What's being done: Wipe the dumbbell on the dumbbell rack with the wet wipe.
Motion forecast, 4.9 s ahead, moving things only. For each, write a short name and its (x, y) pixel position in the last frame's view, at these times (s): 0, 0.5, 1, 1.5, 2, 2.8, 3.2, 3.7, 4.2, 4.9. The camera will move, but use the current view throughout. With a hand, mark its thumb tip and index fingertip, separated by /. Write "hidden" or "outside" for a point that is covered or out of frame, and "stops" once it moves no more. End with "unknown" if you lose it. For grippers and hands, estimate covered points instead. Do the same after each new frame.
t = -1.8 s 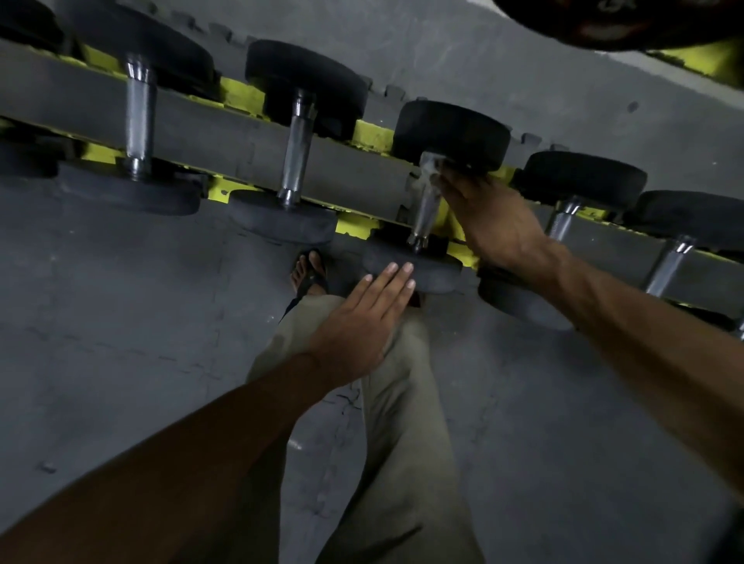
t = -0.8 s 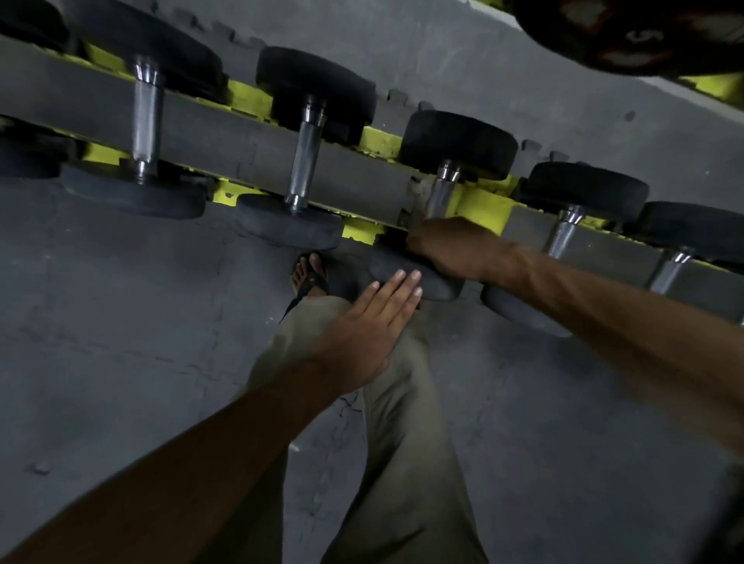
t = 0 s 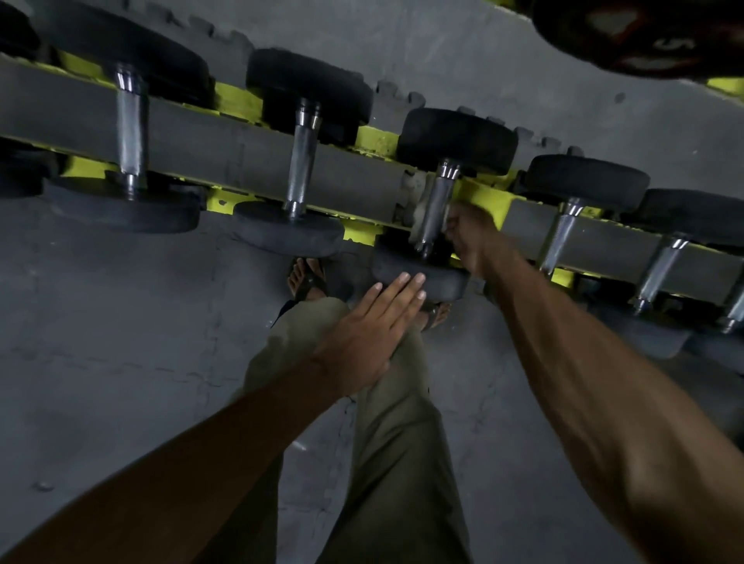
white wet wipe: (418, 216) (440, 223) (434, 231) (428, 239) (425, 246) (425, 254) (425, 258) (543, 267) (548, 250) (560, 279)
left hand: (390, 350)/(414, 285) (397, 344)/(415, 284) (404, 354)/(418, 287) (420, 372)/(420, 288) (422, 373)/(423, 290) (422, 362)/(422, 289) (442, 351)/(448, 288) (526, 370)/(542, 310) (548, 372)/(548, 313) (537, 377)/(544, 312)
right hand: (440, 219)/(426, 217) (449, 226)/(440, 214) (414, 243)/(410, 246) (444, 236)/(441, 232) (446, 250)/(423, 240) (410, 244)/(408, 245) (436, 259)/(428, 258) (552, 276)/(537, 270) (559, 279)/(534, 274) (567, 283)/(552, 287)

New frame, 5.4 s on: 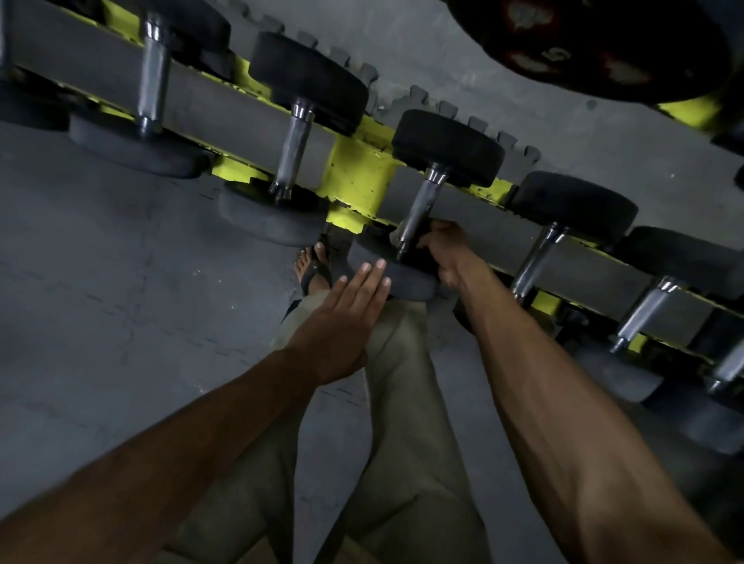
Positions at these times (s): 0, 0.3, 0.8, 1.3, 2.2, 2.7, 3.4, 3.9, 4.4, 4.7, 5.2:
white wet wipe: (398, 236) (389, 249) (405, 211) (421, 174) (448, 185) (441, 188) (419, 167) (400, 201) (414, 180) (410, 204) (416, 219)
right hand: (422, 253)/(407, 239) (394, 252)/(382, 248) (396, 267)/(396, 266) (425, 223)/(414, 189) (398, 219)/(441, 184) (427, 214)/(429, 198) (404, 224)/(419, 210) (407, 240)/(408, 224) (439, 216)/(412, 191) (426, 234)/(409, 220) (427, 230)/(427, 223)

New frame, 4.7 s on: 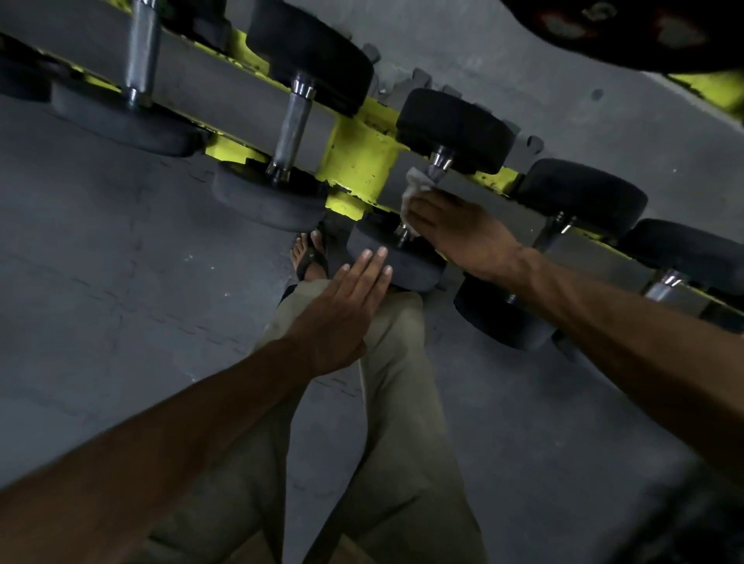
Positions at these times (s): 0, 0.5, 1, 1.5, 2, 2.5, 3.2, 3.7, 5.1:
white wet wipe: (414, 190) (420, 205) (435, 205) (444, 175) (442, 172) (422, 189) (419, 213) (417, 228) (399, 208)
right hand: (430, 221)/(413, 206) (431, 217)/(431, 209) (443, 187)/(426, 206) (453, 180)/(450, 183) (442, 184)/(432, 186) (437, 210)/(425, 183) (396, 226)/(420, 220) (421, 223)/(426, 230) (426, 232)/(403, 219)

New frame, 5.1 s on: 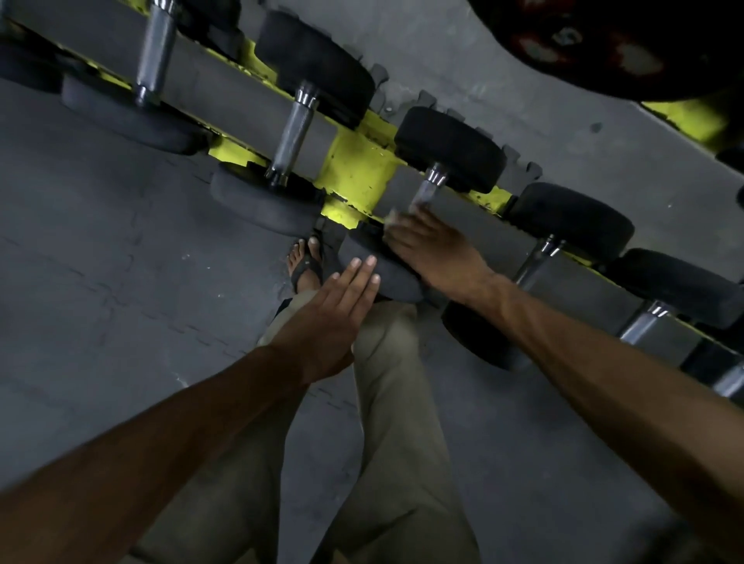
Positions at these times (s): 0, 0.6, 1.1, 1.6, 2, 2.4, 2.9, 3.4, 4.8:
white wet wipe: (393, 220) (408, 225) (421, 229) (423, 229) (450, 259) (506, 288) (511, 292) (490, 294) (536, 249)
left hand: (350, 332)/(366, 268) (348, 347)/(369, 272) (347, 344)/(370, 271) (356, 340)/(373, 270) (407, 357)/(436, 293) (483, 400)/(520, 338) (486, 404)/(520, 341) (484, 407)/(514, 339) (480, 386)/(519, 337)
right hand: (417, 245)/(397, 231) (400, 245)/(397, 243) (420, 241)/(415, 241) (416, 241)/(411, 240) (462, 262)/(460, 250) (516, 318)/(503, 310) (516, 316)/(509, 318) (516, 307)/(503, 292) (542, 277)/(526, 261)

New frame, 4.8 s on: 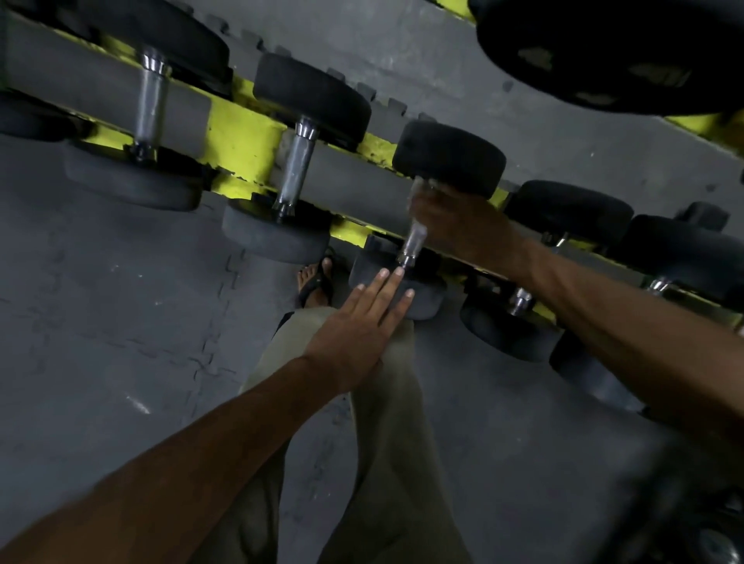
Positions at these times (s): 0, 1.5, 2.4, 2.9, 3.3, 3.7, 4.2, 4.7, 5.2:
white wet wipe: (420, 193) (434, 196) (410, 209) (410, 224) (412, 225) (439, 192) (431, 214) (419, 230) (407, 233)
right hand: (430, 220)/(414, 207) (433, 194)/(420, 194) (432, 211)/(427, 194) (429, 228)/(426, 220) (429, 247)/(417, 225) (457, 194)/(444, 201) (435, 225)/(433, 220) (430, 240)/(431, 239) (417, 243)/(421, 237)

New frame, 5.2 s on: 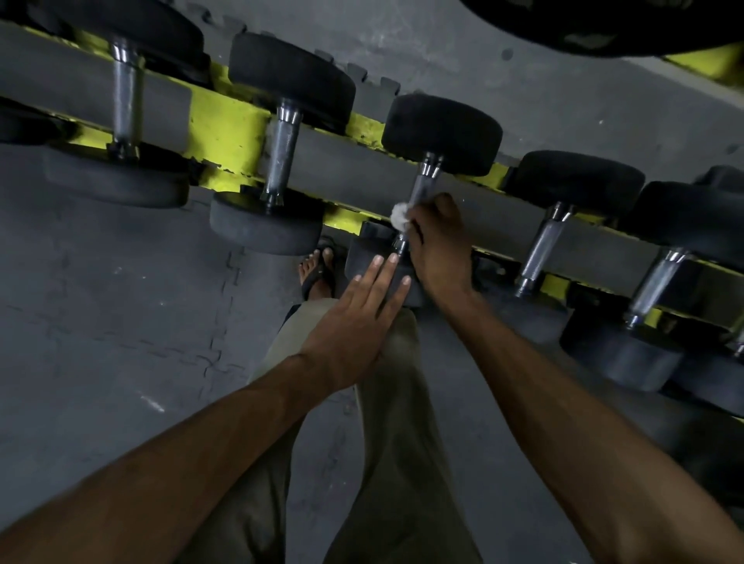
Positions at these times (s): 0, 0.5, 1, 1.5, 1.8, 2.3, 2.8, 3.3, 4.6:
white wet wipe: (401, 216) (401, 201) (410, 200) (418, 199) (413, 223) (398, 231) (450, 189) (426, 186) hidden
left hand: (384, 331)/(402, 268) (382, 328)/(401, 269) (381, 332)/(401, 270) (383, 328)/(399, 269) (381, 345)/(399, 271) (383, 348)/(398, 271) (386, 339)/(401, 269) (383, 339)/(400, 270) (377, 332)/(401, 269)
right hand: (412, 226)/(416, 220) (414, 205)/(416, 203) (389, 234)/(388, 232) (415, 199)/(432, 201) (406, 223)/(406, 223) (421, 240)/(402, 223) (456, 197)/(456, 190) (437, 179)/(429, 174) (401, 246)/(403, 248)

